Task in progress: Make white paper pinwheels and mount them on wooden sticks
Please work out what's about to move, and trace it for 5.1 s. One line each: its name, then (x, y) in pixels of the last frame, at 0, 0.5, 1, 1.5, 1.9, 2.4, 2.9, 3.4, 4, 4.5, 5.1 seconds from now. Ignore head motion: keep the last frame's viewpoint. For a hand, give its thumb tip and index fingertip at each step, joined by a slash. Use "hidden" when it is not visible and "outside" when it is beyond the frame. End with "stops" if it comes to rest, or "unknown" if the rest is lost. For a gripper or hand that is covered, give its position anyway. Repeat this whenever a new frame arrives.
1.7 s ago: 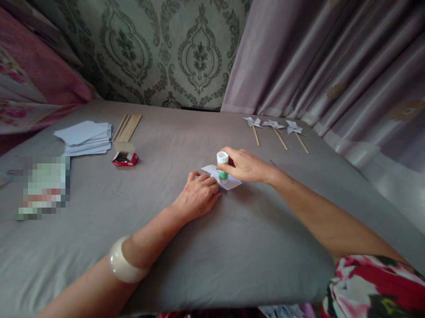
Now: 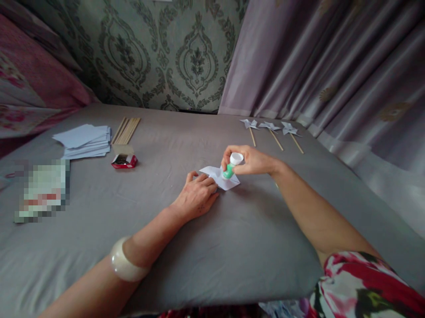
green and white glue stick: (232, 166) (253, 166) (257, 164) stops
right hand: (233, 171)/(230, 164) (258, 164)/(254, 167) (248, 171)/(250, 164) (227, 189)/(227, 187) (221, 182)/(219, 184) (222, 182)/(221, 182) (222, 182)/(221, 182) (222, 182)/(221, 182) (222, 183)/(218, 185) (225, 187)/(218, 188) (225, 184)/(218, 181)

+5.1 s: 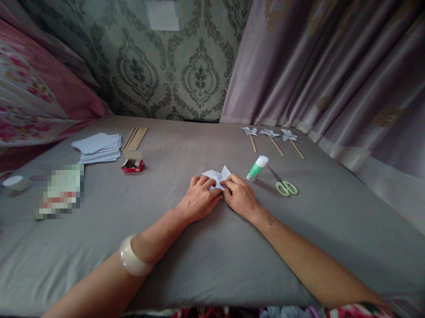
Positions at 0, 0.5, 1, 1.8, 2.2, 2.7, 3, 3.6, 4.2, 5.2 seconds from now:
white paper pinwheel without a stick: (218, 180) (226, 173) (224, 176) (213, 177) (212, 177) (214, 176) stops
left hand: (221, 196)/(222, 193) (212, 185)/(207, 188) (215, 180)/(211, 181) (201, 171)/(201, 173) (201, 170)/(202, 171) (203, 169)/(204, 170) (207, 171)/(209, 169) (211, 190)/(215, 192) (215, 192)/(215, 193) (214, 194)/(218, 190)
right hand: (227, 187)/(219, 185) (233, 182)/(224, 177) (233, 175)/(235, 177) (232, 182)/(230, 179) (225, 191)/(217, 187) (224, 190)/(218, 193) (220, 196)/(217, 198) (219, 193)/(216, 195) (222, 184)/(218, 182) (221, 184)/(219, 179)

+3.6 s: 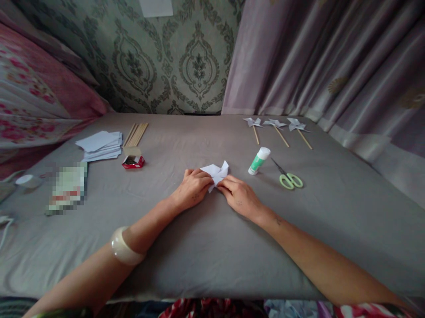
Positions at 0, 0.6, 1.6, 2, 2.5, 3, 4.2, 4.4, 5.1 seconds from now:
left hand: (211, 185)/(215, 187) (214, 187)/(214, 188) (213, 189)/(218, 185) (212, 189)/(218, 186) (213, 189)/(218, 186) (213, 189)/(219, 186) (213, 188)/(218, 186) (213, 189)/(217, 187) (193, 168)/(196, 169)
right hand: (219, 188)/(216, 190) (222, 179)/(218, 177) (222, 179)/(219, 174) (222, 179)/(219, 174) (221, 178)/(216, 177) (219, 179)/(215, 182) (221, 179)/(215, 178) (220, 179)/(215, 181) (226, 176)/(217, 173)

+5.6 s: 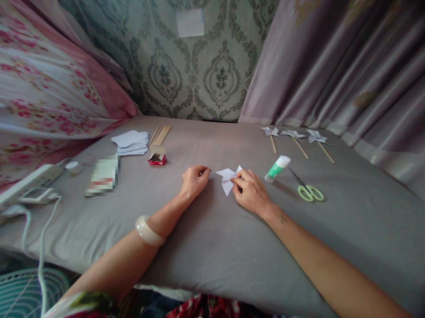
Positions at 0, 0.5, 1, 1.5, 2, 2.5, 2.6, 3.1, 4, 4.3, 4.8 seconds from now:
green and white glue stick: (277, 169) (277, 169) (277, 169) (277, 169) (277, 169) (277, 169) (277, 169) (277, 169) (270, 163) (248, 167) (240, 169)
left hand: (208, 170)/(211, 172) (208, 169)/(211, 170) (158, 146)/(155, 145) (153, 154)/(153, 154) (159, 157)/(158, 158) (164, 157)/(157, 159) (163, 156)/(157, 157) (159, 154)/(157, 154) (226, 187)/(228, 186) stops
right hand: (235, 184)/(230, 183) (235, 181)/(229, 180) (254, 170)/(258, 186) (246, 177)/(254, 193) (240, 180)/(248, 195) (245, 176)/(252, 191) (244, 176)/(252, 191) (244, 180)/(241, 182) (264, 170)/(264, 165) (251, 171)/(246, 165) (240, 172)/(240, 164)

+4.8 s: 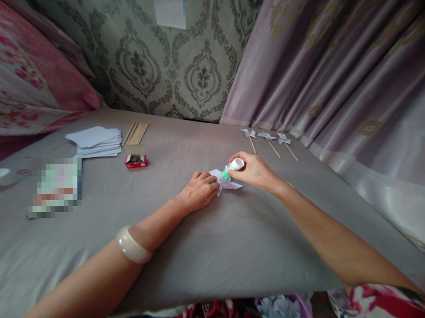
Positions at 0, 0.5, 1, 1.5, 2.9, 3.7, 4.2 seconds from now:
green and white glue stick: (232, 170) (225, 170) (223, 170) (224, 169) (262, 169) stops
right hand: (231, 173)/(230, 165) (226, 174)/(221, 166) (225, 171)/(220, 164) (226, 170)/(220, 165) (253, 175)/(258, 170) (224, 185)/(223, 187) (224, 183)/(224, 182)

